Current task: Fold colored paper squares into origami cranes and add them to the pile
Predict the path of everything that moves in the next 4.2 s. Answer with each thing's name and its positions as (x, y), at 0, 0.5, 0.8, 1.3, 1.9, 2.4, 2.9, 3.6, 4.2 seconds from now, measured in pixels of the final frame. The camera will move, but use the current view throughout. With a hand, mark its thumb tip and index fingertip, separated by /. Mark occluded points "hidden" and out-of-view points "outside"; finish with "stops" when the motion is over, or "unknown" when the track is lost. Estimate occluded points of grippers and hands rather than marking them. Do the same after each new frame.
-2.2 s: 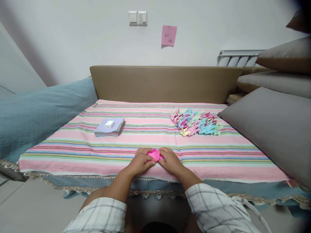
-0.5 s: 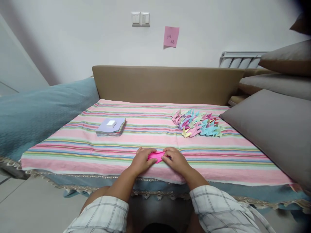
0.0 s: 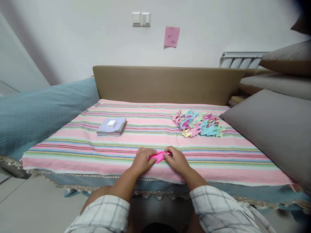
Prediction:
left hand: (156, 159)/(159, 154) (155, 157)/(158, 153) (155, 157)/(157, 154) (154, 156)/(157, 154) (154, 158)/(156, 153) (153, 160)/(155, 153) (149, 160)/(149, 158) (150, 159)/(149, 159) (150, 157)/(148, 159)
right hand: (164, 154)/(164, 153) (165, 154)/(162, 154) (166, 154)/(162, 153) (166, 153)/(163, 153) (159, 161)/(158, 161) (159, 162)/(159, 163) (159, 163)/(157, 164) (160, 162)/(157, 160) (160, 162)/(157, 160)

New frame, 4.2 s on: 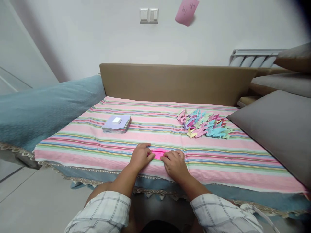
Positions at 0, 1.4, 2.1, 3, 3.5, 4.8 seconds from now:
left hand: (154, 155)/(151, 157) (151, 154)/(149, 156) (144, 155)/(147, 152) (156, 167)/(162, 159) stops
right hand: (164, 160)/(161, 159) (162, 163)/(157, 157) (162, 163)/(157, 157) (165, 157)/(166, 157) (165, 155)/(167, 160) (169, 152)/(170, 157)

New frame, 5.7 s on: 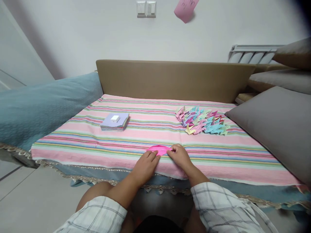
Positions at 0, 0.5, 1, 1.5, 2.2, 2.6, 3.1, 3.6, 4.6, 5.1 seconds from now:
left hand: (155, 164)/(161, 156) (158, 164)/(164, 155) (160, 164)/(164, 155) (155, 146)/(158, 144) (155, 146)/(156, 147) (155, 146)/(156, 146) (158, 148)/(159, 144) (160, 154)/(163, 149) stops
right hand: (168, 150)/(170, 153) (169, 150)/(169, 150) (170, 149)/(168, 148) (166, 149)/(166, 150) (166, 149)/(166, 149) (167, 149)/(166, 149) (166, 149)/(166, 150) (169, 149)/(166, 148) (173, 149)/(167, 149) (170, 147)/(168, 149)

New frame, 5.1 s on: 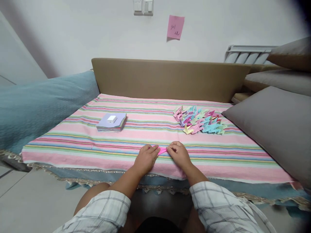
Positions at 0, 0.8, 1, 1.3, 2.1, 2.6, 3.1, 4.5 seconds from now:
bright pink origami paper: (162, 151) (161, 150) (161, 150) (161, 150) (161, 150) (154, 151) (152, 151) (157, 151)
left hand: (159, 155)/(161, 149) (158, 155)/(161, 149) (158, 155)/(161, 149) (158, 155)/(160, 149) (159, 160)/(159, 149) (153, 156)/(154, 147) (147, 151)/(148, 151) (153, 162)/(158, 154)
right hand: (168, 147)/(166, 150) (164, 147)/(166, 152) (164, 147)/(166, 150) (163, 147)/(166, 149) (168, 144)/(168, 146) (155, 158)/(154, 146) (154, 159)/(153, 150) (161, 150)/(159, 148)

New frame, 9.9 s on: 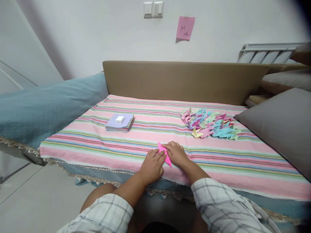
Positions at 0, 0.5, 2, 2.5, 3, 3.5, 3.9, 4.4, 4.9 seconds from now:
bright pink origami paper: (165, 154) (165, 155) (162, 151) (163, 151) (163, 151) (160, 151) (159, 152) (158, 152) (161, 151)
left hand: (161, 167)/(168, 156) (160, 167)/(167, 156) (159, 169)/(163, 157) (160, 170)/(163, 157) (159, 169)/(163, 157) (158, 169)/(163, 156) (156, 170)/(159, 155) (153, 169)/(150, 155) (159, 169)/(162, 154)
right hand: (167, 149)/(162, 146) (167, 149)/(161, 144) (168, 151)/(169, 153) (166, 153)/(169, 152) (174, 150)/(173, 149) (165, 162)/(160, 152) (165, 166)/(159, 155) stops

